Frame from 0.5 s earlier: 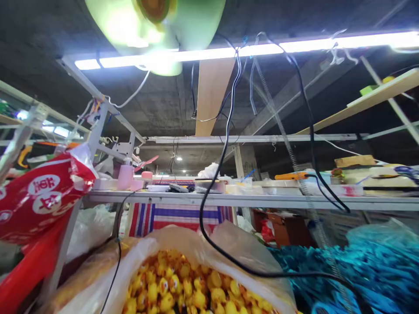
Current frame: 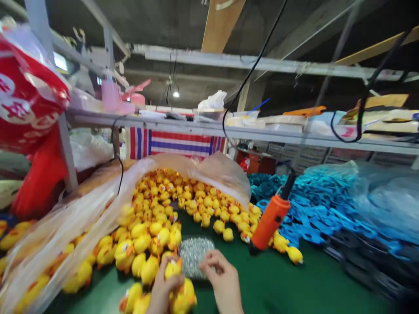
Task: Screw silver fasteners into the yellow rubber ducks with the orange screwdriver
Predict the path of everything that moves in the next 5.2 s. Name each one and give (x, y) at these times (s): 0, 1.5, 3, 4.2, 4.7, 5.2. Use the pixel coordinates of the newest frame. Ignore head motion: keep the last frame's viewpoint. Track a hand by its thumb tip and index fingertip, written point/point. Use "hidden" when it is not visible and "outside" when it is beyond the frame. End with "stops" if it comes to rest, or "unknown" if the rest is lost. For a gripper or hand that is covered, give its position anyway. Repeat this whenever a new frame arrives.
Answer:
orange electric screwdriver: (270, 222) (270, 222) (238, 262) (241, 286) (241, 258) (268, 213)
yellow rubber duck: (179, 286) (190, 306) outside (189, 313) outside hidden
left hand: (184, 269)/(179, 261) (204, 297)/(190, 284) outside/(198, 299) (201, 302)/(189, 292) outside/(196, 304) outside
right hand: (197, 262)/(203, 275) (261, 240)/(284, 222) (213, 269)/(214, 254) (205, 307)/(200, 284) (226, 275)/(219, 251) (213, 242)/(211, 233)

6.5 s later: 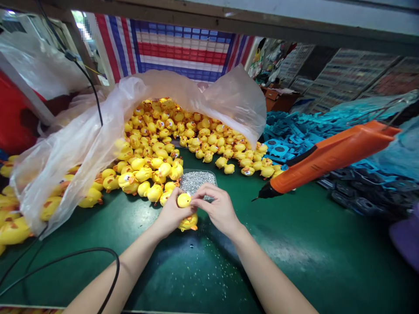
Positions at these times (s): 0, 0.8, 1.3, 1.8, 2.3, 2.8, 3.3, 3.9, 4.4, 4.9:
orange electric screwdriver: (331, 158) (331, 158) (331, 158) (331, 158) (280, 168) (266, 184) (261, 182) (274, 202) (275, 219) (303, 155)
yellow rubber duck: (187, 212) (184, 210) (182, 208) (187, 213) (195, 221) (195, 224) (198, 228) (191, 221) (193, 227) hidden
left hand: (198, 208)/(184, 200) (193, 200)/(190, 197) (193, 197)/(187, 197) (198, 204)/(190, 201) (208, 217)/(198, 208) (210, 220)/(200, 209) (211, 223)/(202, 213) (205, 216)/(194, 209) (207, 224)/(196, 215) unknown
right hand: (189, 198)/(192, 203) (203, 184)/(204, 188) (186, 213)/(188, 218) unknown

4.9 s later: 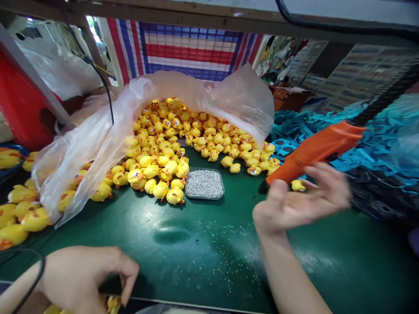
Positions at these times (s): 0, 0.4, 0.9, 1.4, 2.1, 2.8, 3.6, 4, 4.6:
orange electric screwdriver: (313, 153) (313, 153) (313, 153) (313, 153) (313, 153) (313, 153) (313, 153) (296, 151) (246, 181)
yellow rubber duck: (176, 192) (176, 192) (185, 208) (185, 208) (183, 208) (178, 205) (187, 213) (195, 220) (196, 225)
right hand: (263, 175)/(290, 164) (203, 182)/(202, 184) (206, 177)/(205, 179) (188, 190)/(185, 194) (189, 192)/(186, 197) (183, 209)/(178, 213) (325, 143)/(395, 127) (265, 159)/(279, 150) (224, 195)/(223, 176)

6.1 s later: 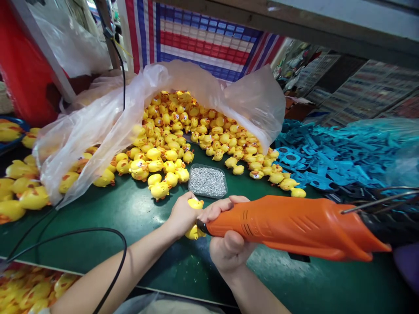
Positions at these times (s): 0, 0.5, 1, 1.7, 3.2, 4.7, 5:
orange electric screwdriver: hidden (320, 199) (363, 161) stops
yellow rubber duck: (194, 219) (198, 227) hidden hidden hidden hidden hidden
yellow rubber duck: (158, 187) (158, 187) (158, 187) (168, 201) (192, 199) (192, 205) (190, 201)
left hand: (207, 214)/(196, 206) (210, 222)/(202, 211) (149, 209)/(133, 214) (174, 195)/(170, 185) (202, 199)/(195, 189) (205, 204)/(196, 192) (202, 196)/(194, 188)

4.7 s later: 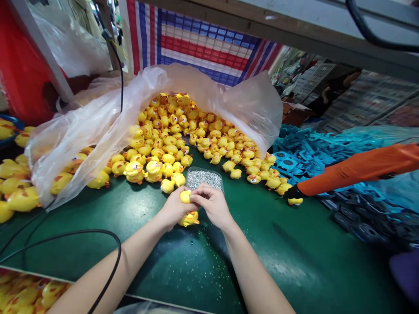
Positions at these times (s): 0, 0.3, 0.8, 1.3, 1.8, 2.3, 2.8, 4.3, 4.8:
orange electric screwdriver: (357, 170) (357, 170) (357, 170) (357, 170) (324, 178) (295, 190) (279, 193) (287, 228) (368, 222)
yellow rubber duck: (188, 209) (186, 205) (182, 198) (190, 206) (199, 219) (202, 222) (202, 228) (198, 225) (188, 250)
left hand: (201, 208)/(193, 196) (197, 200)/(190, 191) (194, 191)/(186, 184) (202, 199)/(193, 191) (213, 217)/(200, 205) (216, 219)/(203, 207) (218, 224)/(201, 214) (207, 224)/(201, 212) (201, 247)/(195, 230)
right hand: (188, 196)/(190, 199) (192, 192)/(197, 192) (181, 206)/(185, 205) (316, 168)/outside (288, 173)/(287, 170) (248, 185)/(254, 178) (238, 187)/(242, 185) (224, 215)/(229, 211) (295, 216)/(279, 196)

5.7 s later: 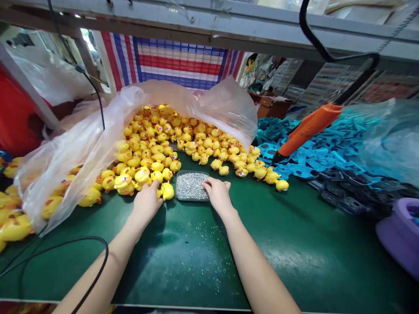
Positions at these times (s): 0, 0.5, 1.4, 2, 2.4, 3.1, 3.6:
orange electric screwdriver: (309, 130) (309, 130) (309, 130) (309, 130) (269, 159) (318, 210) (267, 176)
yellow rubber duck: (164, 192) (181, 208) (177, 204) (176, 203) (187, 214) (193, 225) (193, 223)
left hand: (160, 197)/(159, 187) (173, 216)/(180, 200) (177, 210)/(176, 197) (178, 210)/(175, 196) (184, 221)/(185, 207) (191, 233)/(193, 215) (192, 232)/(192, 215)
right hand: (202, 183)/(201, 188) (187, 188)/(187, 189) (178, 199)/(178, 197) (183, 202)/(186, 196) (241, 167)/(242, 157) (326, 263)/(284, 254) (215, 182)/(224, 174)

